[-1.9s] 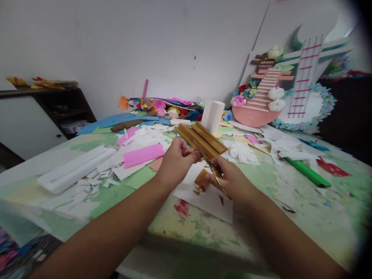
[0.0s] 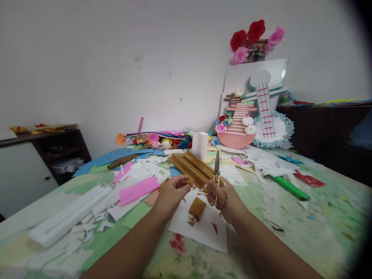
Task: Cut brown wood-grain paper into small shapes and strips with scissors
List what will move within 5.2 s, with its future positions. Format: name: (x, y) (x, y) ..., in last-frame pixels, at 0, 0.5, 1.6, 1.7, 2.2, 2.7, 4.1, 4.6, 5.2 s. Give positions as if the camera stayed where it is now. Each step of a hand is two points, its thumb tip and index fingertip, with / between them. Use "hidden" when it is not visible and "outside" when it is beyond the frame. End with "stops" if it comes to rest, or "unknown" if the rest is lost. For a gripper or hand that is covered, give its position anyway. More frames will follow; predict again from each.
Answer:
gold-handled scissors: (217, 177) hidden (198, 195) (198, 194) (210, 180) (208, 182) (199, 194) stops
small brown paper piece: (192, 184) (184, 180) (189, 183) (189, 183) (193, 189) (197, 193) (187, 180) stops
left hand: (193, 185)/(190, 179) (188, 179)/(187, 182) (191, 182)/(190, 193) (191, 182)/(188, 194) (195, 186)/(197, 191) (199, 187)/(195, 193) (190, 179)/(190, 183) (191, 184)/(190, 184) (194, 184)/(192, 184)

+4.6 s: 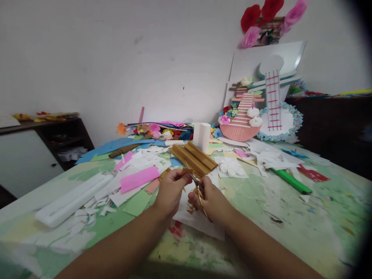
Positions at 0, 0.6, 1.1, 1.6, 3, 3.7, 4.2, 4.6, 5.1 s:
gold-handled scissors: (197, 184) (199, 184) (199, 183) (200, 182) (198, 183) (204, 181) (210, 175) (213, 172) (213, 171)
small brown paper piece: (186, 173) (187, 171) (183, 167) (184, 167) (188, 173) (188, 178) (196, 179) stops
left hand: (191, 174)/(190, 175) (194, 174)/(192, 175) (188, 169)/(190, 174) (187, 170)/(189, 174) (191, 175)/(189, 185) (189, 173)/(193, 177) (194, 186)/(198, 171) (197, 181)/(193, 173) (196, 178)/(190, 178)
right hand: (189, 195)/(199, 189) (191, 193)/(203, 190) (192, 192)/(203, 191) (192, 191)/(204, 190) (191, 194)/(202, 190) (194, 186)/(205, 187) (199, 183)/(205, 179) (199, 181)/(203, 177) (200, 178)/(206, 178)

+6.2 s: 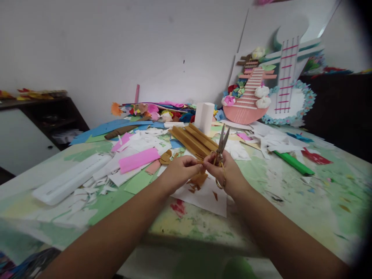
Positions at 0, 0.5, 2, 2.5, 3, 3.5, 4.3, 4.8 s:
gold-handled scissors: (220, 156) (207, 164) (203, 164) (202, 164) (202, 165) (202, 167) (200, 166) (214, 157)
small brown paper piece: (202, 164) (191, 154) (188, 150) (188, 153) (190, 155) (189, 161) (185, 160) (185, 151)
left hand: (204, 168)/(200, 171) (195, 153)/(195, 153) (195, 154)/(195, 155) (192, 153)/(193, 160) (195, 156)/(196, 161) (193, 156)/(194, 162) (186, 155)/(186, 162) (185, 155)/(184, 155)
right hand: (204, 163)/(210, 161) (196, 171)/(207, 166) (195, 171)/(207, 170) (194, 172)/(208, 171) (194, 173)/(206, 171) (195, 174)/(207, 172) (194, 173)/(207, 174) (204, 158)/(212, 160)

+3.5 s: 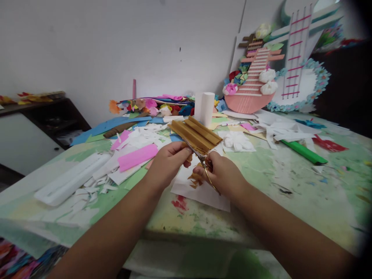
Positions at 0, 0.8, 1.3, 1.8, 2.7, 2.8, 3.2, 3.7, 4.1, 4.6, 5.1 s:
gold-handled scissors: (203, 161) (201, 160) (216, 149) (227, 146) (247, 140) (237, 142) (225, 144) (207, 156) (207, 162) (207, 172) (207, 172)
small brown paper piece: (188, 156) (183, 155) (184, 145) (166, 152) hidden hidden hidden hidden hidden hidden hidden
brown paper rectangle: (196, 177) (196, 177) (196, 177) (196, 177) (205, 169) (202, 167) (190, 150) (177, 141) (192, 154) (200, 158) (196, 151)
left hand: (191, 150)/(194, 156) (184, 149)/(184, 157) (184, 149)/(183, 149) (163, 148)/(165, 149) (202, 171)/(198, 170) (198, 165)/(197, 166) (189, 147)/(189, 148) (178, 141)/(175, 141) (194, 151)/(191, 151) (204, 161)/(203, 166) (201, 157)/(199, 160)
right hand: (195, 168)/(209, 166) (195, 168)/(209, 168) (205, 152)/(213, 153) (220, 140)/(219, 150) (237, 138)/(233, 150) (228, 140)/(228, 149) (213, 147)/(220, 148) (208, 165)/(213, 161) (205, 163)/(198, 151) (205, 160)/(206, 165) (205, 160)/(204, 161)

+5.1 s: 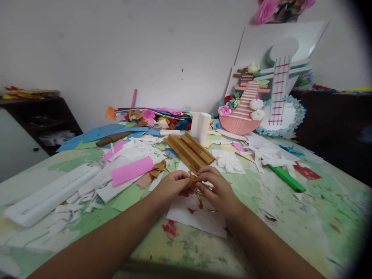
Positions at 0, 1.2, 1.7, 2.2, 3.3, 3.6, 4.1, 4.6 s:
right hand: (198, 184)/(197, 185) (197, 184)/(193, 185) (199, 180)/(200, 184) (200, 183)/(204, 186) (200, 186)/(204, 189) (196, 184)/(196, 176) (196, 182)/(194, 183) (199, 182)/(196, 184)

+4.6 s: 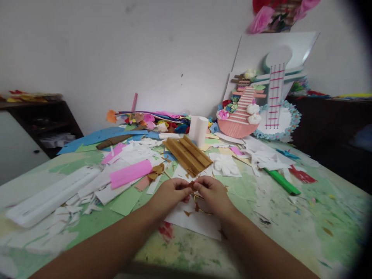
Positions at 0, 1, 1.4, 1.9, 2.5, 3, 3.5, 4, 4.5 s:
gold-handled scissors: (195, 198) (195, 198) (195, 198) (195, 198) (194, 192) (200, 180) (190, 186) stops
brown paper rectangle: (192, 186) (191, 184) (188, 177) (183, 176) (172, 168) (167, 163) (170, 165) (173, 168) (172, 168)
left hand: (196, 188)/(193, 190) (197, 188)/(193, 196) (193, 180)/(191, 182) (187, 177)/(185, 176) (178, 172)/(175, 167) (171, 166)/(168, 162) (177, 168)/(173, 166) (181, 171)/(176, 168) (181, 173)/(176, 170)
right hand: (195, 185)/(193, 187) (195, 181)/(193, 184) (193, 181)/(190, 173) (197, 179)/(195, 172) (205, 198)/(206, 196) (195, 193)/(198, 190) (186, 205)/(191, 198) (189, 202)/(191, 201) (188, 199)/(192, 202)

